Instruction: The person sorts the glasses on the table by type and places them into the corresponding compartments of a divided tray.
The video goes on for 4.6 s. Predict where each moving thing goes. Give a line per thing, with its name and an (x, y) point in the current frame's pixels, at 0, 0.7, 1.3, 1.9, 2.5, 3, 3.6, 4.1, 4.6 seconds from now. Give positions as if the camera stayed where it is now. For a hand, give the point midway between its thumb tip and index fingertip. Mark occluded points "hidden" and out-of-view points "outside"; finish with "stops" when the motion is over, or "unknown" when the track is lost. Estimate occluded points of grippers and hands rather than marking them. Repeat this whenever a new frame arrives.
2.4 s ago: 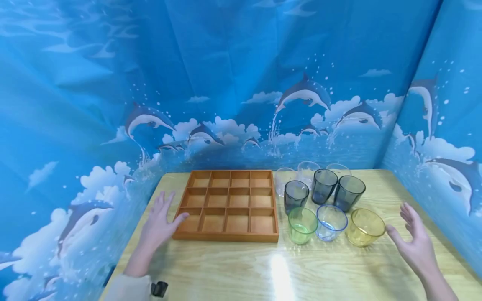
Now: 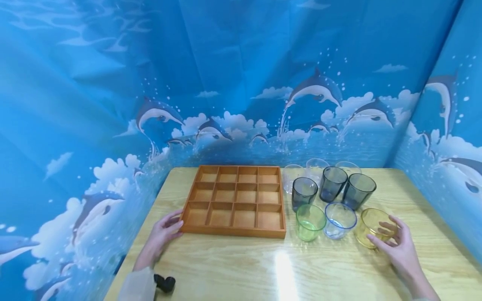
yellow glass: (374, 228) (384, 221) (367, 209) (332, 207) (311, 204) (293, 201) (271, 196) (253, 188) (242, 177)
right hand: (383, 225) (395, 222) (377, 210) (341, 209) (316, 204) (296, 200) (273, 193) (254, 185) (244, 173)

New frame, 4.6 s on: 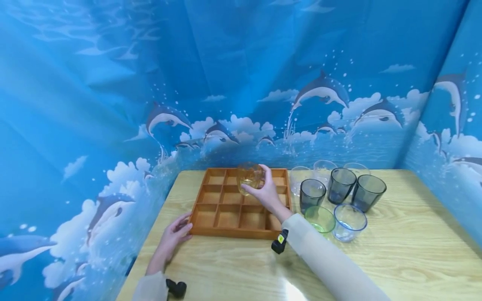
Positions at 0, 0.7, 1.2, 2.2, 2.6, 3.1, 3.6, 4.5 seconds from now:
yellow glass: (249, 179) (244, 174) (241, 170) (235, 169) (235, 174) stops
right hand: (251, 175) (245, 168) (241, 166) (235, 164) (236, 168) (240, 171) (243, 167) (251, 167)

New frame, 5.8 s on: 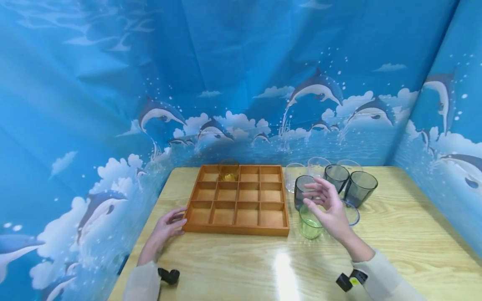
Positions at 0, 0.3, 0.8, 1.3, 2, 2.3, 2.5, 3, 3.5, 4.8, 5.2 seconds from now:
blue-rimmed glass: (349, 216) (349, 216) (349, 216) (349, 216) (349, 216) (342, 219) (341, 218) (342, 217) (342, 217) (346, 202) (336, 197)
right hand: (310, 190) (342, 187) (368, 193) (362, 207) (351, 216) (349, 217) (348, 217) (345, 215) (345, 214) (352, 201) (342, 198)

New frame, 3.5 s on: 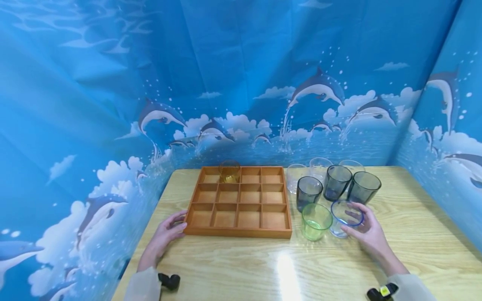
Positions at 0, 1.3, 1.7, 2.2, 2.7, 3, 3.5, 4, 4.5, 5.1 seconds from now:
blue-rimmed glass: (346, 219) (350, 205) (341, 199) (323, 196) (303, 195) (292, 194) (275, 191) (262, 183) (256, 175) (258, 167)
right hand: (348, 215) (355, 202) (346, 199) (327, 195) (307, 193) (295, 190) (277, 186) (264, 176) (258, 169) (259, 160)

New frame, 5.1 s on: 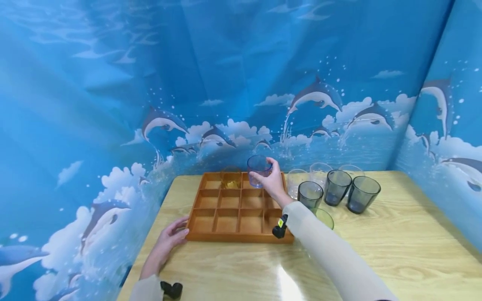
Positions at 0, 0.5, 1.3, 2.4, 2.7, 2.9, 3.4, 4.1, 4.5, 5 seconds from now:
right hand: (260, 165) (258, 166) (255, 171) (255, 172) (250, 172) (249, 173) (256, 183) (291, 201) (309, 205) (335, 209)

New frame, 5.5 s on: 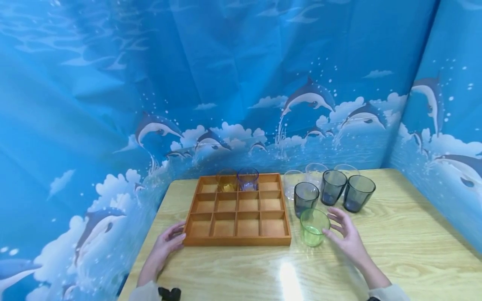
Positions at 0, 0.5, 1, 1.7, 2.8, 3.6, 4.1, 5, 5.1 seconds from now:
green glass: (314, 227) (314, 228) (313, 228) (315, 226) (313, 220) (289, 210) (274, 200) (267, 187) (268, 186)
right hand: (328, 219) (324, 224) (319, 225) (320, 223) (320, 221) (296, 210) (279, 200) (270, 183) (269, 181)

